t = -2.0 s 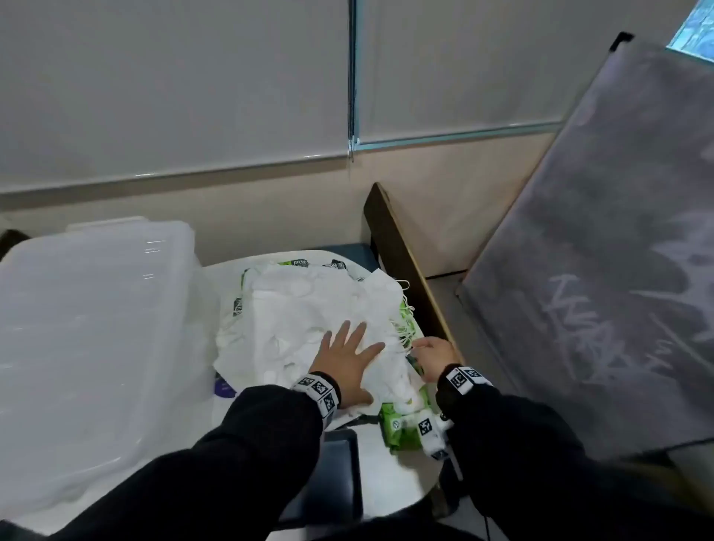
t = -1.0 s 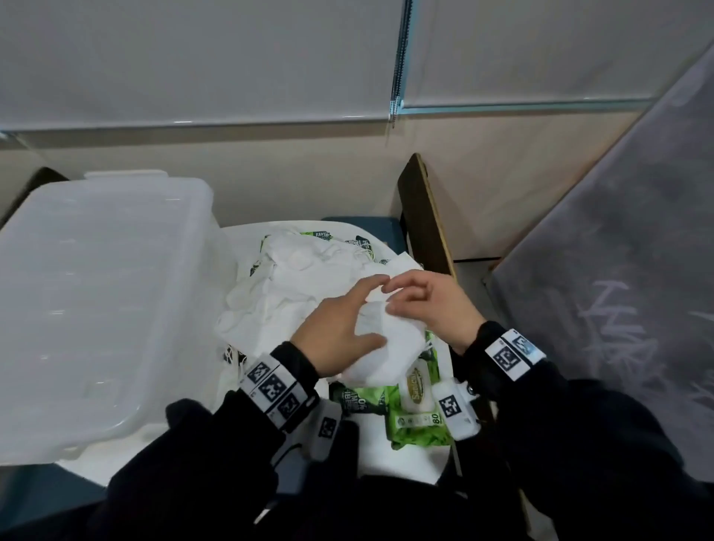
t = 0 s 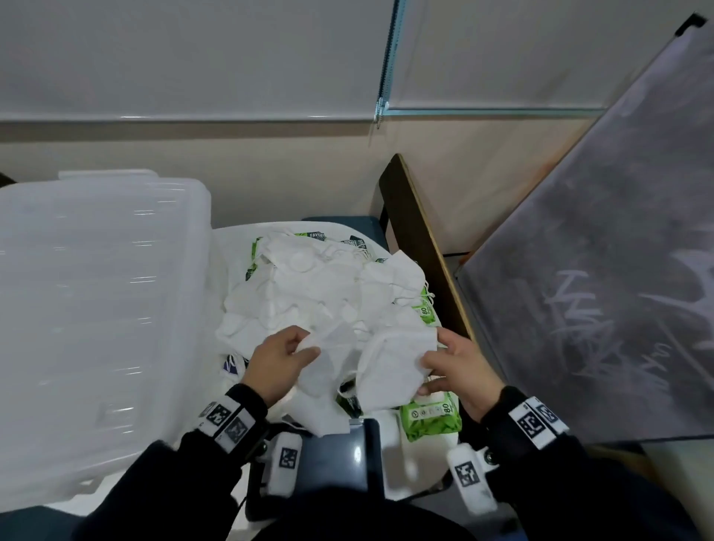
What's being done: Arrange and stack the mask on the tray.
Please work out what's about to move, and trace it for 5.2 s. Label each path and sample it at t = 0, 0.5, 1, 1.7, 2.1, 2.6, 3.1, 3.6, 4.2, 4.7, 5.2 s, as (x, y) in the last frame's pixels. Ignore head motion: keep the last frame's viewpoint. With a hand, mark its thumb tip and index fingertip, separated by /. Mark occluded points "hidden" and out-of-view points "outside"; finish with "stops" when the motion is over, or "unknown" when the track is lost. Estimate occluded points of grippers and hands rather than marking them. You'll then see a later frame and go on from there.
white folded face mask: (326, 359) (345, 372) (316, 409) (392, 389) (376, 407) (306, 461) (296, 458) (287, 460) (287, 465) (307, 449) (307, 449)
white folded face mask: (394, 366) (362, 368) (380, 377) (414, 369) (379, 401) (309, 457) (297, 457) (288, 459) (287, 464) (307, 449) (307, 449)
white folded face mask: hidden hidden hidden hidden hidden hidden hidden (307, 401) (307, 401) (338, 372) (344, 386)
white folded face mask: hidden hidden hidden hidden hidden (406, 345) (406, 345) (406, 345) (406, 345) (406, 345) (391, 343)
left hand: (317, 350)/(313, 352) (353, 354)/(340, 348) (321, 375)/(315, 357) (414, 375)/(363, 339) (353, 368)/(352, 358) (284, 443)/(289, 435) (271, 456)/(279, 447) (271, 460)/(270, 448) (298, 434)/(295, 427) (333, 408)/(327, 382) (342, 353)/(330, 364)
right hand: (419, 363)/(407, 341) (391, 326)/(370, 339) (394, 358)/(393, 343) (422, 350)/(419, 335) (400, 373)/(406, 337) (346, 409)/(369, 415) (327, 453)/(334, 435) (344, 402)/(346, 410) (337, 389)/(336, 388) (418, 369)/(415, 362) (411, 344)/(421, 331)

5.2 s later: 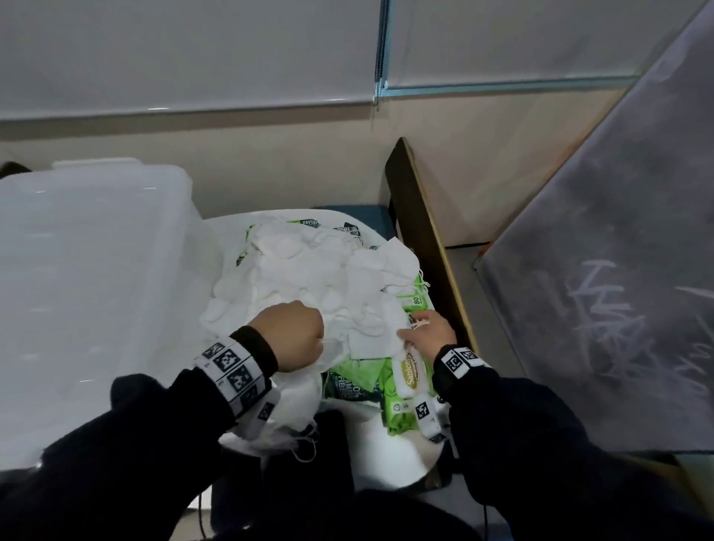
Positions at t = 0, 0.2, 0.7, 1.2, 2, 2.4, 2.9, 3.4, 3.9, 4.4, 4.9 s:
white folded face mask: (307, 374) (330, 341) (338, 358) (331, 363) (243, 430) (261, 458) (256, 457) (271, 457) stops
white folded face mask: (377, 332) (381, 332) (402, 307) (335, 351) (248, 425) (262, 457) (257, 456) (271, 457) stops
white folded face mask: hidden hidden hidden hidden hidden (291, 393) (291, 393) (291, 393) (327, 386) (329, 344) (318, 331)
left hand: (311, 340)/(299, 350) (307, 309)/(313, 319) (325, 362)/(327, 346) (327, 331)/(328, 335) (223, 430)/(211, 426) (227, 472)/(237, 435) (226, 466)/(226, 450) (233, 462)/(227, 439) (320, 427)/(330, 363) (320, 344)/(314, 337) (292, 315)/(298, 308)
right hand: (397, 334)/(410, 321) (404, 345)/(405, 333) (420, 302)/(425, 296) (370, 378)/(360, 386) (282, 432)/(289, 440) (278, 462)/(284, 449) (269, 461)/(271, 442) (316, 392)/(328, 396) (331, 388)/(340, 392) (406, 335)/(422, 335) (412, 328)/(415, 325)

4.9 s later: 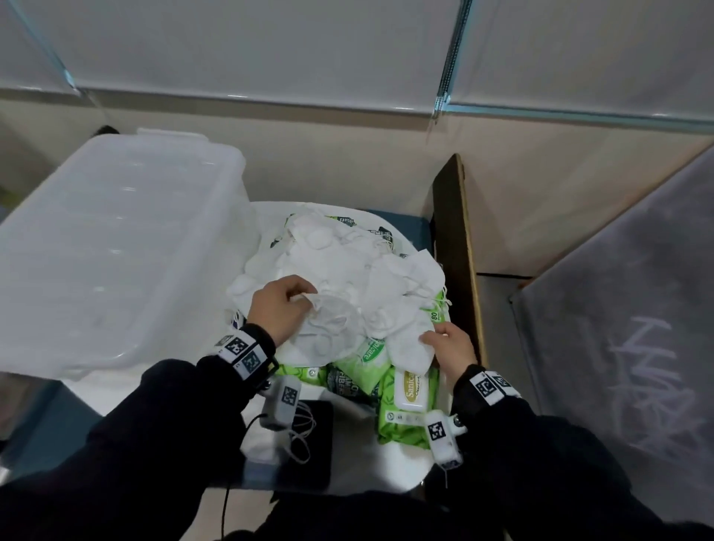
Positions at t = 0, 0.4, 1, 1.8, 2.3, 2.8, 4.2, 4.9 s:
white folded face mask: (329, 323) (327, 322) (366, 333) (347, 304) (285, 353) (259, 362) (255, 439) (261, 441)
white folded face mask: (408, 340) (419, 349) (379, 324) (349, 293) (299, 338) (249, 365) (251, 442) (255, 444)
left hand: (307, 302)/(314, 296) (303, 306)/(324, 297) (352, 352)/(358, 332) (319, 294)/(322, 262) (255, 309)/(271, 319) (228, 349)/(233, 329) (226, 440)/(235, 431) (228, 454)/(250, 414)
right hand: (422, 341)/(426, 339) (432, 355)/(430, 328) (389, 301)/(372, 318) (367, 281)/(364, 278) (307, 344)/(320, 327) (305, 374)/(309, 372) (280, 454)/(280, 452) (279, 438)/(300, 391)

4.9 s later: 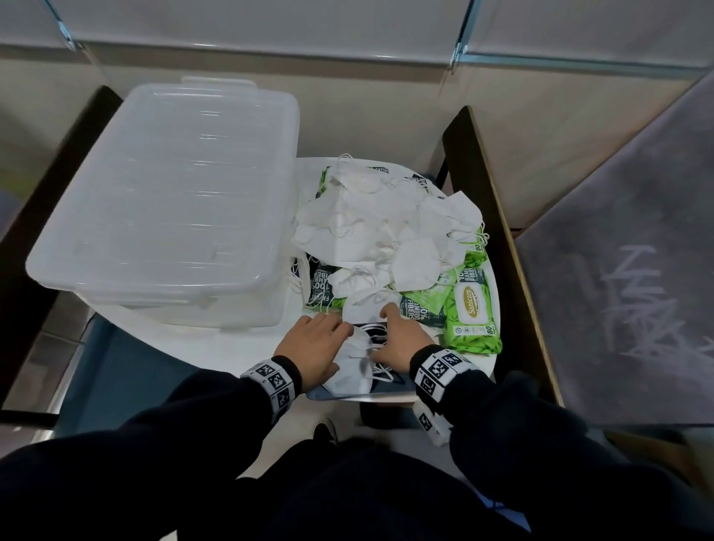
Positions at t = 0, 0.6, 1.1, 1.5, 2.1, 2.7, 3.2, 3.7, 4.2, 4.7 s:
white folded face mask: (349, 364) (349, 360) (343, 374) (343, 364) (351, 356) (354, 334) (351, 345) stops
white folded face mask: (349, 364) (349, 360) (343, 374) (343, 364) (351, 356) (354, 334) (351, 345) stops
white folded face mask: (359, 281) (359, 281) (359, 281) (359, 281) (359, 281) (359, 281) (359, 281) (359, 281) (367, 287) (376, 293)
left hand: (331, 372)/(343, 337) (335, 369)/(347, 320) (328, 362)/(338, 327) (309, 350)/(326, 339) (340, 361)/(343, 314) (334, 339)/(331, 321) (328, 346)/(333, 330) (343, 340)/(333, 328) (384, 296)/(392, 284) (388, 271)/(390, 263)
right hand: (374, 354)/(382, 315) (371, 355)/(370, 318) (362, 353)/(377, 334) (352, 365)/(386, 331) (373, 352)/(375, 347) (385, 341)/(379, 320) (370, 343)/(376, 350) (394, 321)/(397, 324) (440, 302)/(440, 299) (423, 279)/(431, 276)

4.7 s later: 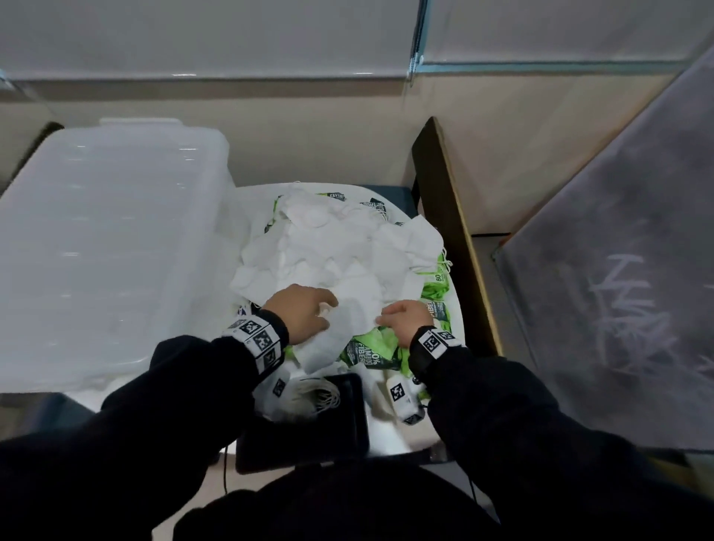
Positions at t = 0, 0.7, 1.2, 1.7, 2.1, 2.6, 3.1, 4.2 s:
white folded face mask: (321, 340) (338, 316) (359, 320) (370, 294) (365, 298) (355, 289) (317, 325) (298, 356)
white folded face mask: (359, 296) (393, 304) (405, 285) (381, 287) (370, 297) (359, 286) (318, 325) (297, 356)
left hand: (327, 320)/(332, 309) (322, 307)/(315, 291) (349, 319)/(353, 311) (356, 282)/(368, 292) (351, 294)/(346, 300) (336, 279)/(337, 287) (288, 330)/(297, 324) (267, 358)/(264, 356)
right hand: (374, 320)/(384, 316) (417, 298)/(422, 307) (430, 282)/(443, 276) (399, 323)/(396, 312) (426, 295)/(431, 315) (359, 306)/(354, 294) (348, 318)/(360, 329) (317, 370)/(325, 361)

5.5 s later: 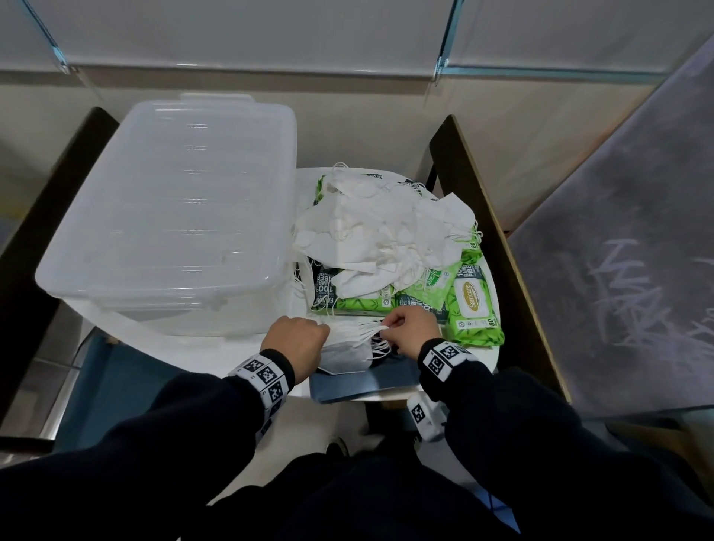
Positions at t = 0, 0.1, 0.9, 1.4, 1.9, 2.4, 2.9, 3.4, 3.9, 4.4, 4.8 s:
white folded face mask: hidden (439, 245) (439, 245) (439, 245) (479, 220) (445, 213) (440, 226) (441, 225) (407, 236) (385, 264) (354, 295)
white folded face mask: (452, 215) (452, 215) (452, 215) (452, 215) (452, 215) (452, 215) (470, 193) (439, 230) (437, 228) (386, 268) (355, 298)
left hand: (308, 348)/(312, 344) (308, 348)/(311, 341) (419, 279)/(423, 261) (427, 277)/(431, 251) (498, 219)/(478, 205) (442, 206)/(439, 206) (431, 215)/(428, 210) (437, 210)/(433, 210) (399, 228)/(399, 225) (377, 257)/(372, 239) (343, 289)/(337, 276)
right hand: (382, 339)/(382, 334) (383, 338)/(383, 331) (464, 270)/(462, 269) (456, 249)/(452, 248) (501, 218)/(499, 213) (471, 200)/(474, 199) (491, 193)/(490, 188) (467, 236)/(462, 223) (456, 228)/(451, 230) (412, 263)/(409, 272) (406, 285)/(414, 294)

